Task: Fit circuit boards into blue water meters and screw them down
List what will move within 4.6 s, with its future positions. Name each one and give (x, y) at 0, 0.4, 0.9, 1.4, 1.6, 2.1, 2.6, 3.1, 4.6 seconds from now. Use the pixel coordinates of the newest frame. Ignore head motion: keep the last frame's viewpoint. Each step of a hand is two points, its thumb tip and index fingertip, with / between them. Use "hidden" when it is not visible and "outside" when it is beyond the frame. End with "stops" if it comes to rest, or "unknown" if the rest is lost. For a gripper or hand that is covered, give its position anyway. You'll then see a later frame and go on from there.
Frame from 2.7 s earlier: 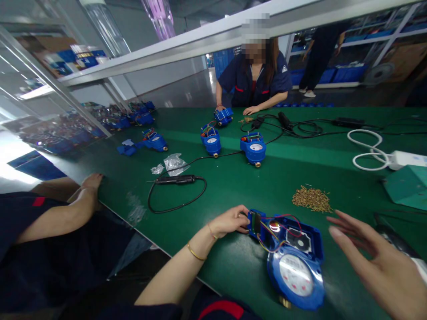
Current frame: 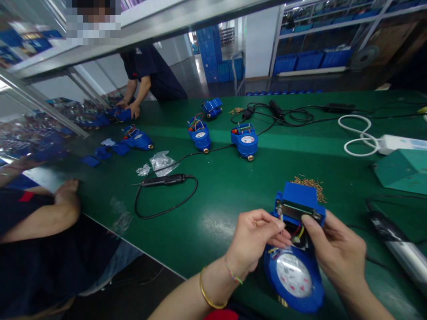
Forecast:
blue water meter body with round dial: (294, 265) (294, 265) (294, 265) (294, 265) (294, 265) (294, 265) (294, 265) (294, 265) (285, 270)
LCD circuit board in blue housing: (300, 205) (300, 205) (301, 205) (299, 206) (298, 206) (295, 209) (290, 208) (287, 207) (281, 227)
left hand: (293, 220)/(282, 228) (294, 221)/(285, 229) (293, 220)/(285, 228) (292, 222)/(285, 227) (288, 221)/(281, 222) (291, 232)/(284, 185) (286, 228)/(281, 195) (284, 226)/(277, 195) (279, 249)/(271, 211)
right hand: (300, 218)/(296, 217) (301, 213)/(295, 209) (302, 214)/(297, 207) (301, 214)/(299, 206) (301, 211)/(295, 205) (300, 212)/(289, 199) (309, 265)/(298, 252) (292, 251)/(283, 236) (286, 246)/(282, 241)

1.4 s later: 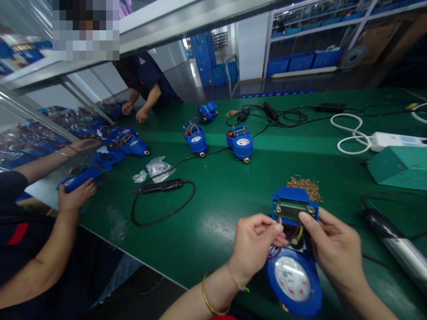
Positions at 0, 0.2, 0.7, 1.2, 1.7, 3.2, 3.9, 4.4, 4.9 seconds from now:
blue water meter body with round dial: (292, 268) (292, 268) (292, 268) (292, 268) (292, 268) (284, 274) stops
LCD circuit board in blue housing: (295, 208) (295, 208) (292, 211) (286, 210) (284, 209) (279, 230) (285, 245) (280, 240) (277, 237)
left hand: (289, 225)/(282, 231) (285, 224)/(278, 225) (288, 235)/(279, 188) (284, 231)/(277, 198) (281, 230)/(274, 197) (277, 253)/(269, 214) (289, 276)/(274, 227) (287, 273)/(269, 226) (280, 263)/(267, 231)
right hand: (297, 216)/(296, 208) (297, 214)/(291, 207) (296, 215)/(286, 202) (306, 269)/(294, 257) (290, 254)/(280, 240) (284, 249)/(280, 244) (326, 289)/(323, 283) (305, 270)/(306, 273) (298, 257)/(301, 264)

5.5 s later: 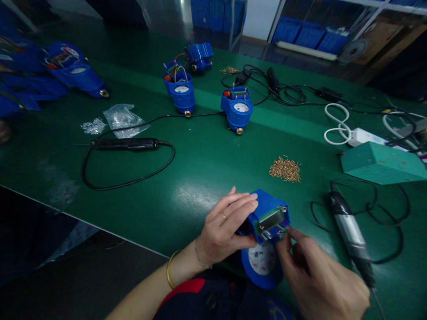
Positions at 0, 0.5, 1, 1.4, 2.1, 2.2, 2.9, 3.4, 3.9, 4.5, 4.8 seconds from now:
LCD circuit board in blue housing: (270, 216) (267, 214) (267, 213) (265, 212) (264, 211) (264, 211) (262, 211) (260, 209) stops
left hand: (267, 239)/(261, 206) (265, 238)/(257, 204) (266, 240)/(257, 202) (261, 233)/(254, 197) (260, 231)/(254, 196) (260, 231)/(254, 196) (261, 231)/(251, 194) (259, 231)/(248, 194) (256, 229)/(247, 193) stops
right hand: (285, 233)/(289, 233) (281, 235)/(277, 233) (279, 230)/(273, 236) (277, 230)/(270, 233) (271, 233)/(263, 232) (270, 233)/(263, 232) (273, 227)/(266, 237) (267, 225)/(258, 231) (267, 229)/(259, 234) (265, 226)/(259, 230) (267, 231)/(257, 228)

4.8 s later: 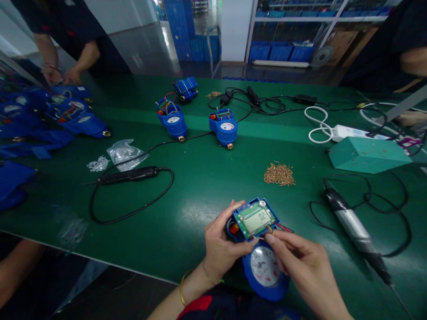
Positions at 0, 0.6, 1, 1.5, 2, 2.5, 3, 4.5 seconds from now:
LCD circuit board in blue housing: (256, 219) (255, 219) (255, 219) (255, 221) (265, 229) (261, 230) (259, 229) (257, 229)
left hand: (257, 239)/(242, 206) (255, 238)/(241, 206) (256, 238)/(241, 205) (257, 241)/(244, 207) (261, 251)/(267, 212) (277, 256)/(264, 213) (275, 255)/(260, 213) (274, 255)/(258, 213)
right hand: (266, 239)/(258, 238) (266, 243)/(259, 242) (266, 240)/(261, 251) (264, 232)/(263, 245) (266, 233)/(266, 247) (266, 234)/(263, 244) (303, 263)/(303, 261) (281, 234)/(282, 244)

